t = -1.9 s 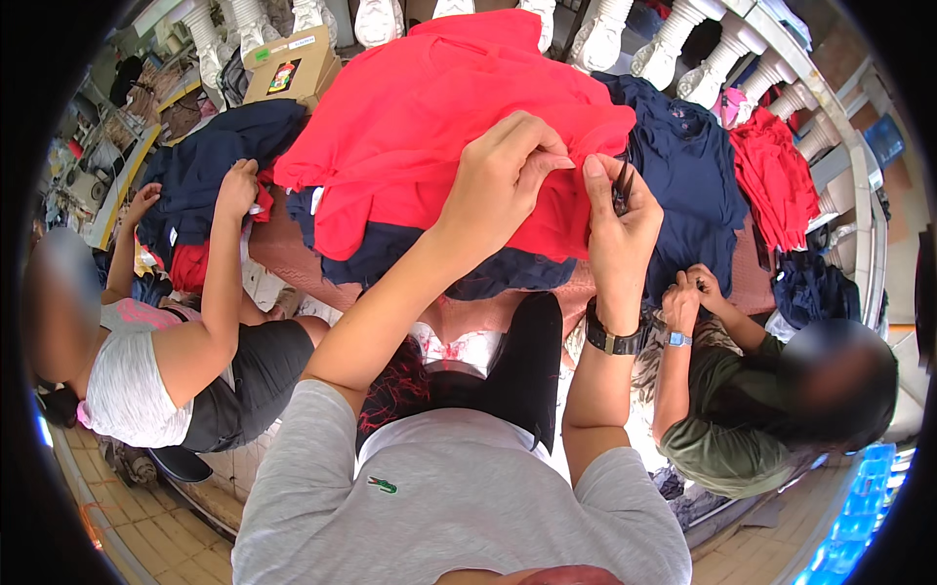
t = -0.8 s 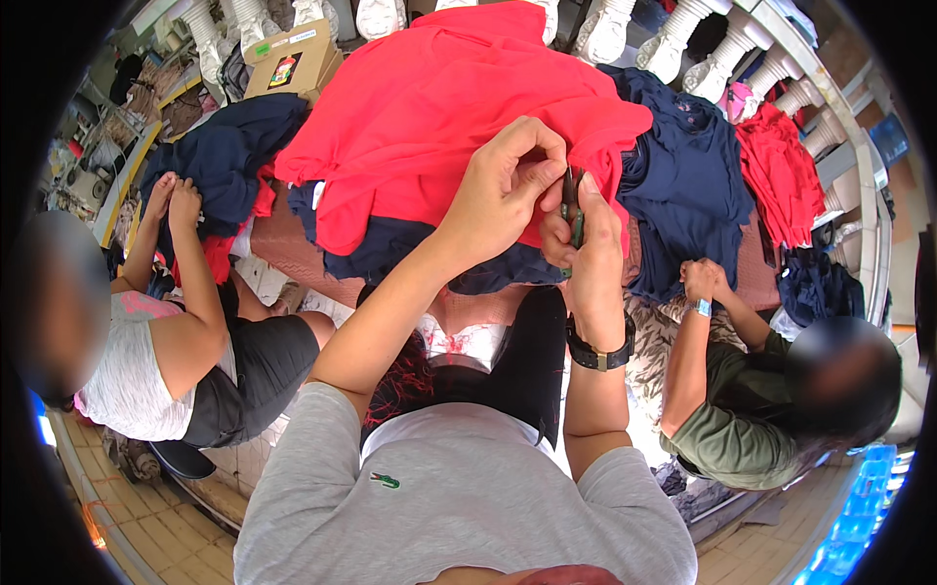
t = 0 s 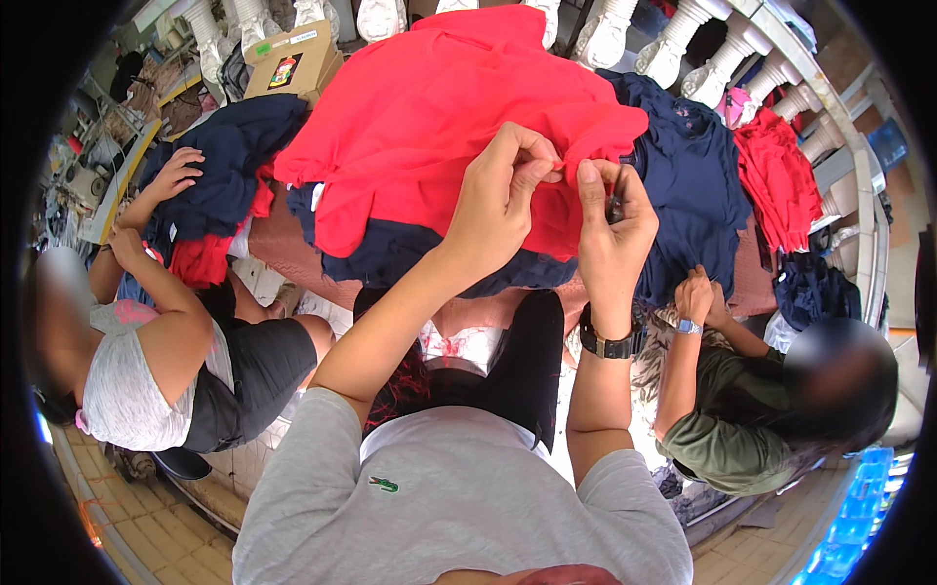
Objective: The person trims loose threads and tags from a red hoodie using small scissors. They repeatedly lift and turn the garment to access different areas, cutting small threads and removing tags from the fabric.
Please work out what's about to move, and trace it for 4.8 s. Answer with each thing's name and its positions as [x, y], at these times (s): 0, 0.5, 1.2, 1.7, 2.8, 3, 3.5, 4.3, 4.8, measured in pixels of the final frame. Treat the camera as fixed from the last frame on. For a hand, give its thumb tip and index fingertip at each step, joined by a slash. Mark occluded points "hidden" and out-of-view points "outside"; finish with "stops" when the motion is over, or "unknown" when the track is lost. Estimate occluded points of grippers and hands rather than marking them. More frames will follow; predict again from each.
small black thread scissors: [615, 209] [627, 204] [598, 211] [577, 217] [636, 205] [632, 193] [639, 200] [624, 210] [622, 211]
left hand: [552, 166]/[550, 160] [576, 187]/[558, 179] [569, 168]/[562, 169] [564, 171]/[560, 177] [536, 163]/[547, 143] [554, 129]/[564, 116] [551, 150]/[550, 145] [562, 151]/[562, 140] [565, 179]/[560, 165]
right hand: [581, 170]/[586, 171] [597, 168]/[592, 175] [635, 194]/[610, 204] [595, 185]/[556, 219] [598, 182]/[620, 165] [581, 167]/[619, 143] [587, 174]/[622, 148] [575, 188]/[611, 150] [571, 190]/[609, 153]

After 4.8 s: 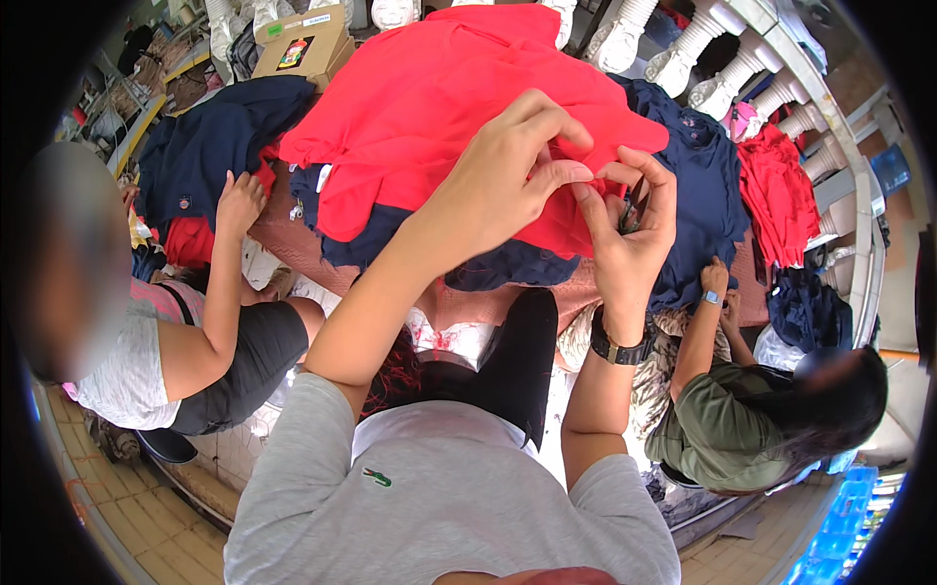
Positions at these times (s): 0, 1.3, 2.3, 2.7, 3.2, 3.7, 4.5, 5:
small black thread scissors: [631, 212] [651, 180] [614, 202] [619, 203] hidden hidden [621, 210] [633, 191]
left hand: [578, 175]/[574, 162] [580, 169]/[566, 136] [553, 180]/[544, 164] [540, 171]/[534, 174] [542, 170]/[540, 174] [546, 181]/[538, 188] [552, 209]/[536, 172] [539, 172]/[545, 154]
right hand: [582, 188]/[622, 154] [624, 158]/[621, 136] [568, 183]/[568, 182] [575, 183]/[574, 178] [630, 234]/[587, 223] [569, 193]/[536, 227] [591, 184]/[613, 151] [601, 158]/[598, 147]

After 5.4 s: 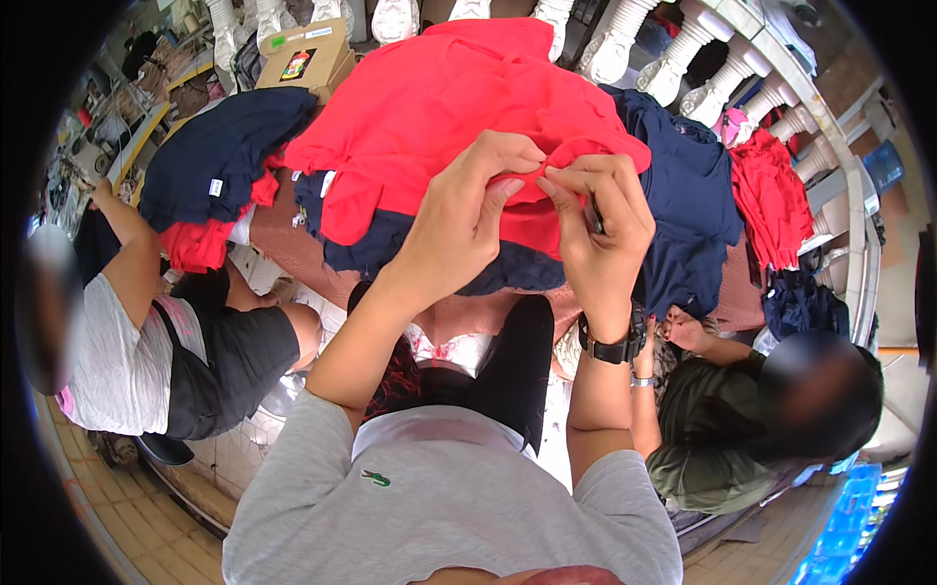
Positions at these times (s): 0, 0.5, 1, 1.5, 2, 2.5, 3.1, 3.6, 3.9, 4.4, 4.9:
red garment: [468, 132] [464, 129] [460, 137] [461, 138] [460, 143] [477, 144] [475, 139] [480, 143] [464, 142] [476, 138] [444, 148]
small black thread scissors: [596, 216] [602, 228] [569, 240] [547, 253] [539, 245] [578, 234] [617, 224] [628, 224] [609, 157] [589, 99] [545, 209]
left hand: [517, 179]/[527, 155] [502, 175]/[502, 142] [513, 194]/[530, 181] [516, 197]/[513, 194] [518, 208]/[514, 207] [498, 138]/[511, 117] [504, 72]/[497, 41] [393, 30]/[380, 20] [552, 107]/[543, 95] [547, 60]/[539, 55] [383, 148]/[397, 127]
right hand: [556, 187]/[560, 173] [553, 187]/[566, 185] [542, 219]/[549, 206] [561, 216]/[520, 256] [553, 207]/[528, 253] [568, 220]/[566, 251] [579, 198]/[590, 203] [597, 198]/[607, 199] [585, 148]/[597, 154] [565, 89]/[588, 89] [505, 185]/[521, 156]

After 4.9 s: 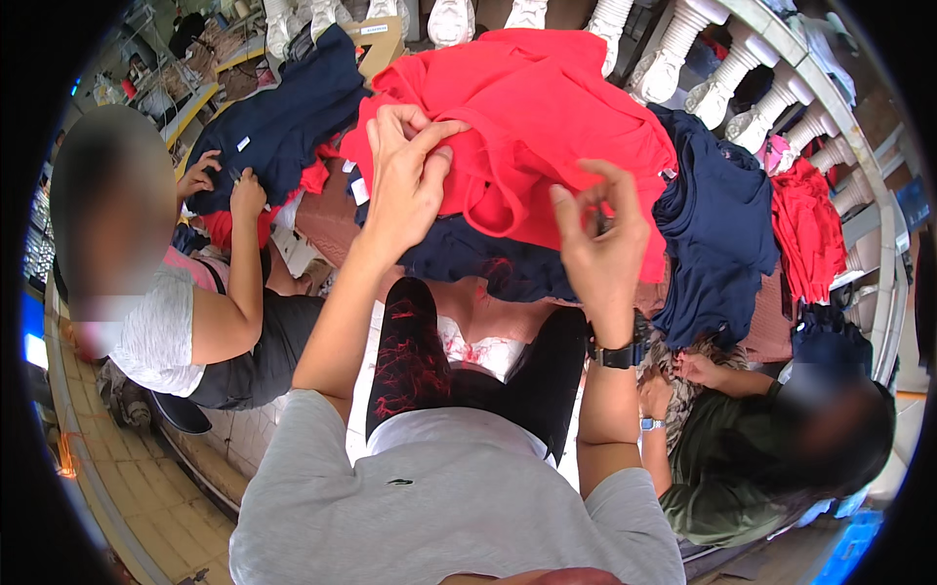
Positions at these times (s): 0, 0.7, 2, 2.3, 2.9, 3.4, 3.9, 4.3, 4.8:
red garment: [505, 154] [511, 151] [524, 157] [523, 161] [525, 166] [521, 168] [514, 170] [517, 153] [520, 155]
small black thread scissors: [599, 222] [590, 196] [600, 212] [595, 227] [574, 250] [556, 270] [596, 266] [624, 204] [633, 259]
left hand: [446, 147]/[461, 129] [490, 152]/[449, 135] [556, 210]/[549, 177] [548, 205]/[546, 193] [531, 233]/[527, 229] [526, 246]/[528, 240] [521, 260]/[509, 241] [541, 207]/[536, 188] [532, 221]/[539, 195]
right hand: [562, 195]/[580, 168] [566, 191]/[567, 173] [569, 195]/[568, 196] [566, 205]/[565, 206] [573, 249]/[553, 270] [556, 228]/[540, 270] [568, 238]/[583, 213] [592, 181]/[579, 185] [575, 228]/[590, 216]

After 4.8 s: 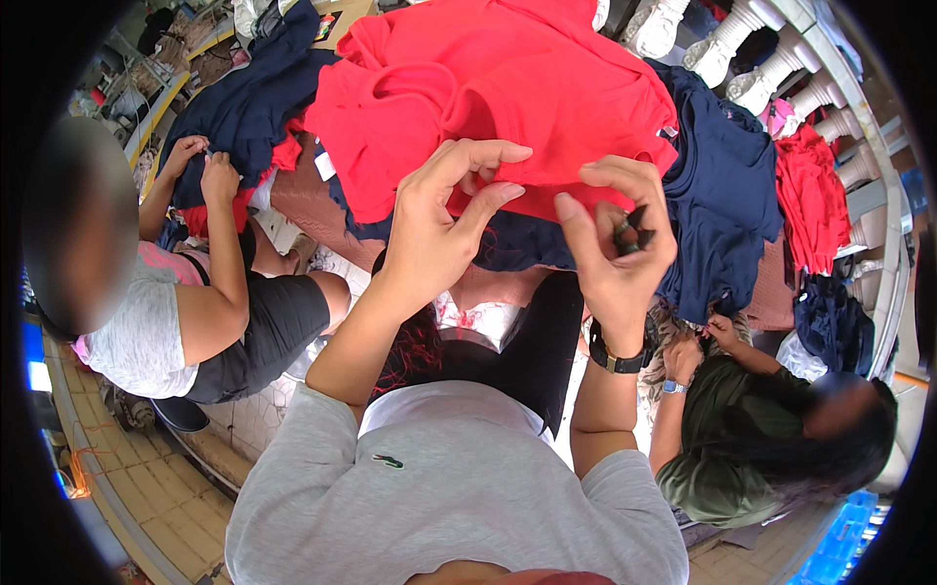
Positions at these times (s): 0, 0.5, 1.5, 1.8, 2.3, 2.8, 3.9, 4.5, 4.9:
red garment: [495, 114] [492, 124] [493, 132] [491, 131] [488, 132] [489, 139] [485, 130] [492, 124] [494, 117]
small black thread scissors: [631, 234] [580, 247] [523, 252] [522, 249] [538, 266] [500, 245] [577, 246] [573, 244] [568, 174]
left hand: [512, 189]/[519, 159] [512, 209]/[524, 194] [504, 216]/[500, 217] [494, 211]/[482, 190] [500, 214]/[486, 206] [491, 236]/[482, 231] [505, 209]/[488, 183] [483, 163]/[513, 140] [479, 73]/[496, 62]
right hand: [563, 197]/[579, 183] [535, 218]/[545, 211] [531, 214]/[506, 264] [530, 217]/[526, 272] [555, 234]/[518, 275] [514, 238]/[489, 275] [537, 207]/[545, 196] [500, 231]/[538, 221] [529, 141]/[531, 124]

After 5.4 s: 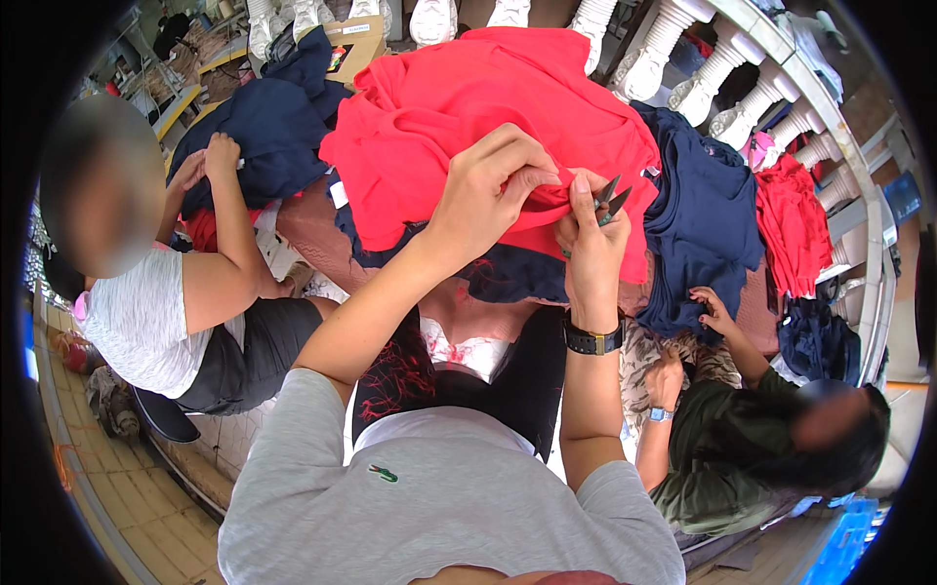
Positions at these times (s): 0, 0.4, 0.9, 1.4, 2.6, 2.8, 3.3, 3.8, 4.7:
red garment: [495, 146] [489, 145] [490, 148] [492, 163] [488, 160] [488, 158] [470, 153] [475, 151] [475, 131]
small black thread scissors: [605, 206] [613, 213] [593, 200] [657, 229] [683, 94] [677, 100] [659, 119] [639, 141] [665, 124]
left hand: [550, 174]/[549, 160] [544, 164]/[542, 166] [551, 169]/[547, 172] [454, 126]/[464, 121] [384, 123]/[384, 83] [400, 145]/[401, 112] [321, 65]/[307, 63] [336, 131]/[342, 80] [393, 161]/[356, 136]
right hand: [581, 180]/[564, 171] [591, 194]/[611, 174] [578, 195]/[585, 188] [604, 205]/[638, 188] [653, 87]/[666, 83] [568, 152]/[587, 137] [648, 169]/[645, 154] [598, 120]/[626, 120] [611, 91]/[614, 80]

